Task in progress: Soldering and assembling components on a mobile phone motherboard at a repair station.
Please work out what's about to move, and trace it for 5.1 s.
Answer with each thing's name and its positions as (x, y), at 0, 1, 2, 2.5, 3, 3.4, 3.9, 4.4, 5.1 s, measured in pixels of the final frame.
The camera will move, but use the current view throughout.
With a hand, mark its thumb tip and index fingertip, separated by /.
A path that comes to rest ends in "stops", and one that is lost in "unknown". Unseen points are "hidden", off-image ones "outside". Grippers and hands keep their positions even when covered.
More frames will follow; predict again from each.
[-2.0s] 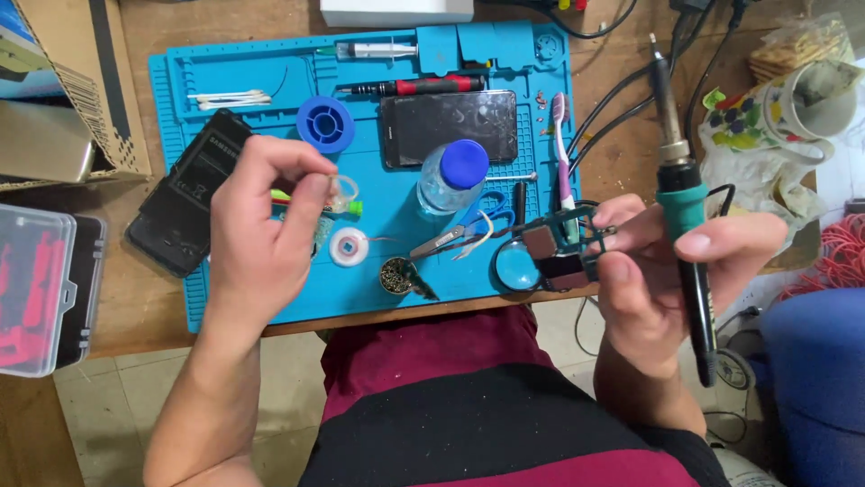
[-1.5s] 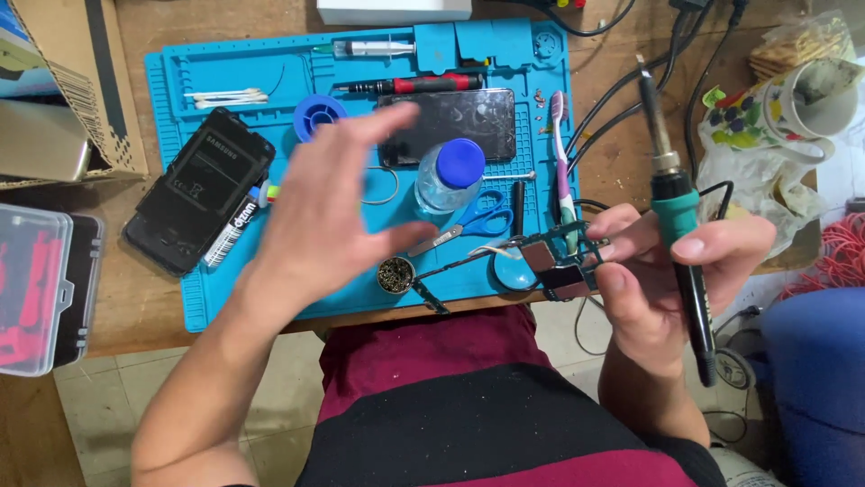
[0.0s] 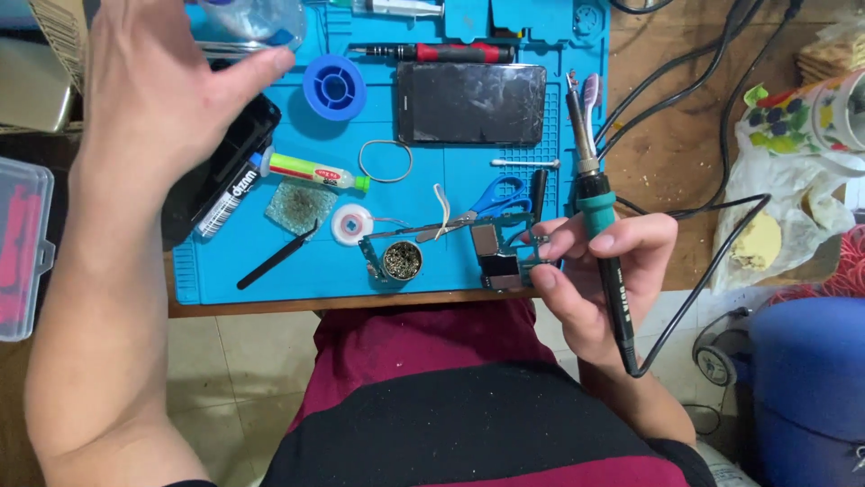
soldering iron with green grip: (596, 211) (568, 173) (655, 198) (517, 178) (521, 197) (530, 209) (506, 231) (515, 232) (607, 226)
green phone motherboard: (501, 253) (481, 214) (436, 183) (438, 167) (449, 185) (464, 183) (475, 188) stops
beige rubber band: (442, 211) (438, 193) (402, 174) (397, 171) (417, 179) (436, 179) (447, 179) (440, 166) (440, 166)
clear bottle with blue cap: (254, 19) (273, 45) stops
white desoldering wick spool: (353, 225) (353, 225) (353, 225) (353, 225) hidden hidden hidden hidden (390, 229)
blue-handled scissors: (480, 212) (480, 212) (480, 212) (480, 212) (476, 223) (464, 230) (467, 233) (457, 254) (464, 244)
purple and green toothbrush: (591, 115) (591, 115) (591, 115) (594, 114) (608, 147) stops
left hand: (288, 58)/outside (440, 173)/(446, 170) (418, 126)/(414, 134) (399, 138)/(401, 132) (416, 147)/(413, 142) (429, 150)/(431, 142) (436, 173)/(446, 141) (381, 216)/(376, 225) (397, 194)/(397, 201)
right hand: (544, 268)/(607, 248) (525, 231)/(572, 207) (614, 236)/(626, 211) (505, 200)/(510, 202) (496, 220)/(511, 225) (490, 243)/(523, 241) (480, 265)/(494, 259) (483, 287)/(504, 273) (562, 255)/(600, 256)

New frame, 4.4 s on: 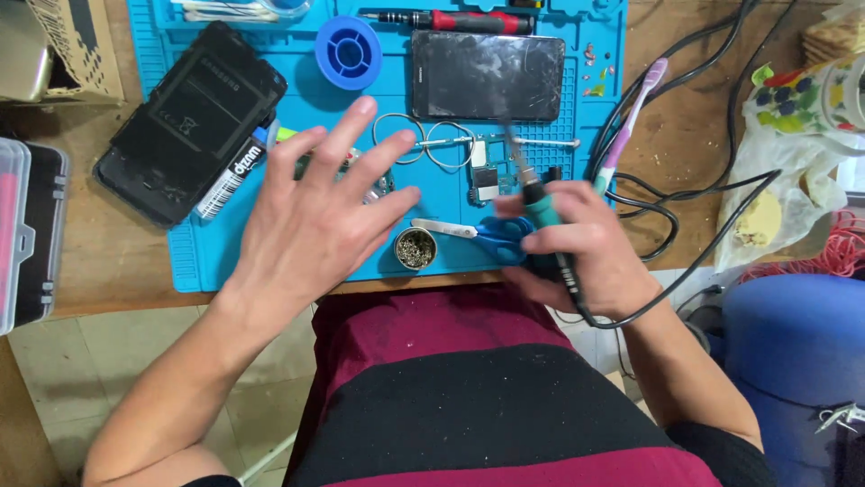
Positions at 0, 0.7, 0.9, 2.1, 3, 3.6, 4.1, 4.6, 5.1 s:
soldering iron with green grip: (542, 211) (642, 203) (620, 187) (567, 161) (549, 215) (609, 224) (605, 206) (590, 218) (587, 199)
white desoldering wick spool: hidden (423, 203) (403, 193) hidden hidden hidden hidden (403, 255) (474, 258)
round tin of brass wool: (415, 249) (415, 249) (415, 249) (415, 249) (415, 249) (417, 253) (356, 237) (349, 228) (342, 216)
blue-handled scissors: (478, 234) (490, 224) (490, 224) (490, 224) (490, 224) (456, 228) (395, 222) (388, 197) (388, 197)
black magnifying glass: (557, 237) (557, 237) (557, 237) (557, 237) (557, 237) (557, 237) (576, 222) hidden hidden
left hand: (406, 194)/(402, 204) (430, 170)/(429, 178) (390, 168)/(380, 178) (428, 209)/(402, 171) (446, 185)/(427, 178) (462, 259)/(446, 210) (401, 222)/(375, 208) (464, 262)/(442, 185) (488, 247)/(489, 237)
right hand: (508, 268)/(532, 253) (594, 234)/(636, 233) (574, 224)/(610, 220) (528, 208)/(559, 193) (506, 251)/(537, 234) (545, 260)/(591, 247) (556, 222)/(591, 228) (578, 269)/(563, 250) (544, 230)/(592, 224)

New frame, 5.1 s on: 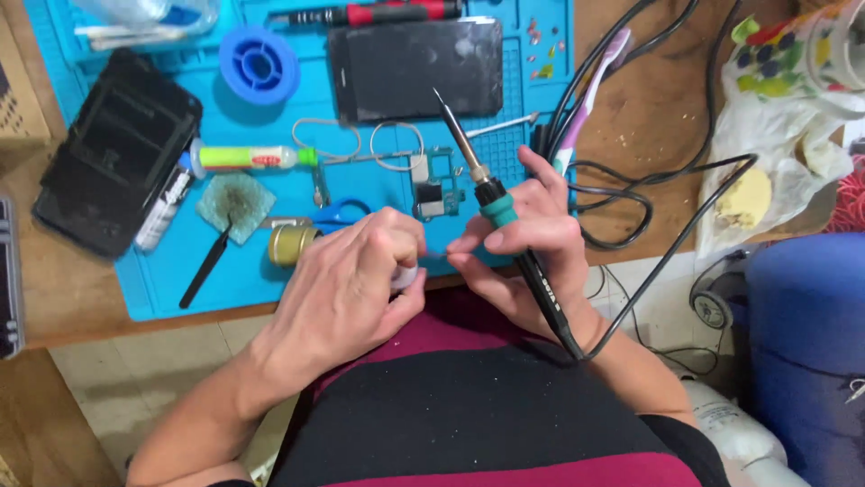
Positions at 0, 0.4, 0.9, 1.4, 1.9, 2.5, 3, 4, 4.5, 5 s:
soldering iron with green grip: (499, 212) (497, 172) (532, 252) (506, 265) (504, 266) (496, 263) stops
white desoldering wick spool: (401, 275) (409, 259) (402, 249) (407, 241) stops
left hand: (415, 262)/(401, 259) (416, 228)/(426, 226) (400, 210)/(405, 219) (403, 203)/(405, 215) (405, 204)/(404, 212) (399, 200)/(404, 213) stops
right hand: (458, 247)/(500, 243) (459, 212)/(490, 200) (541, 282)/(558, 250) (500, 280)/(523, 266) (502, 282)/(523, 269) (494, 279)/(515, 267) (497, 279)/(517, 266) (497, 278)/(516, 266) (506, 281)/(515, 262) (492, 275)/(510, 257)

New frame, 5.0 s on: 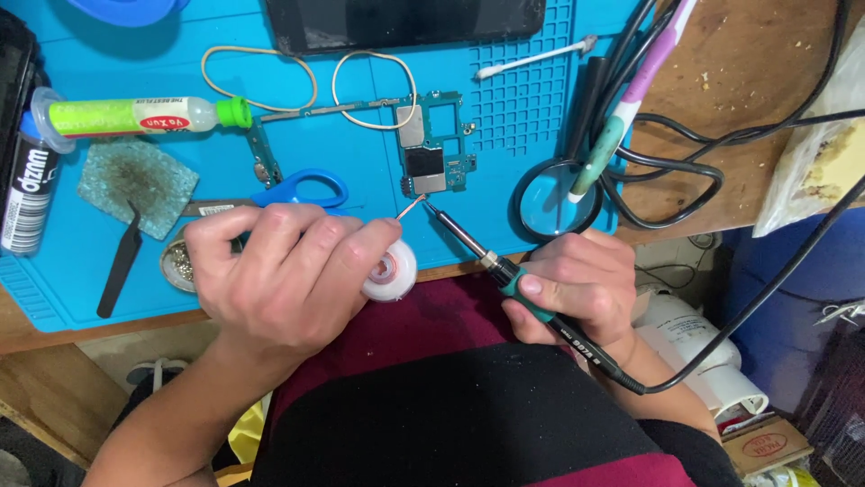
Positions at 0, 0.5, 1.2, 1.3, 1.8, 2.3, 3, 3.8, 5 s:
left hand: (374, 216)/(387, 226) (366, 215)/(387, 226) (370, 214)/(388, 225) (367, 216)/(387, 226) (378, 231)/(388, 227) (361, 217)/(386, 223) (354, 217)/(384, 222) (382, 220)/(389, 216) (380, 210)/(381, 225)

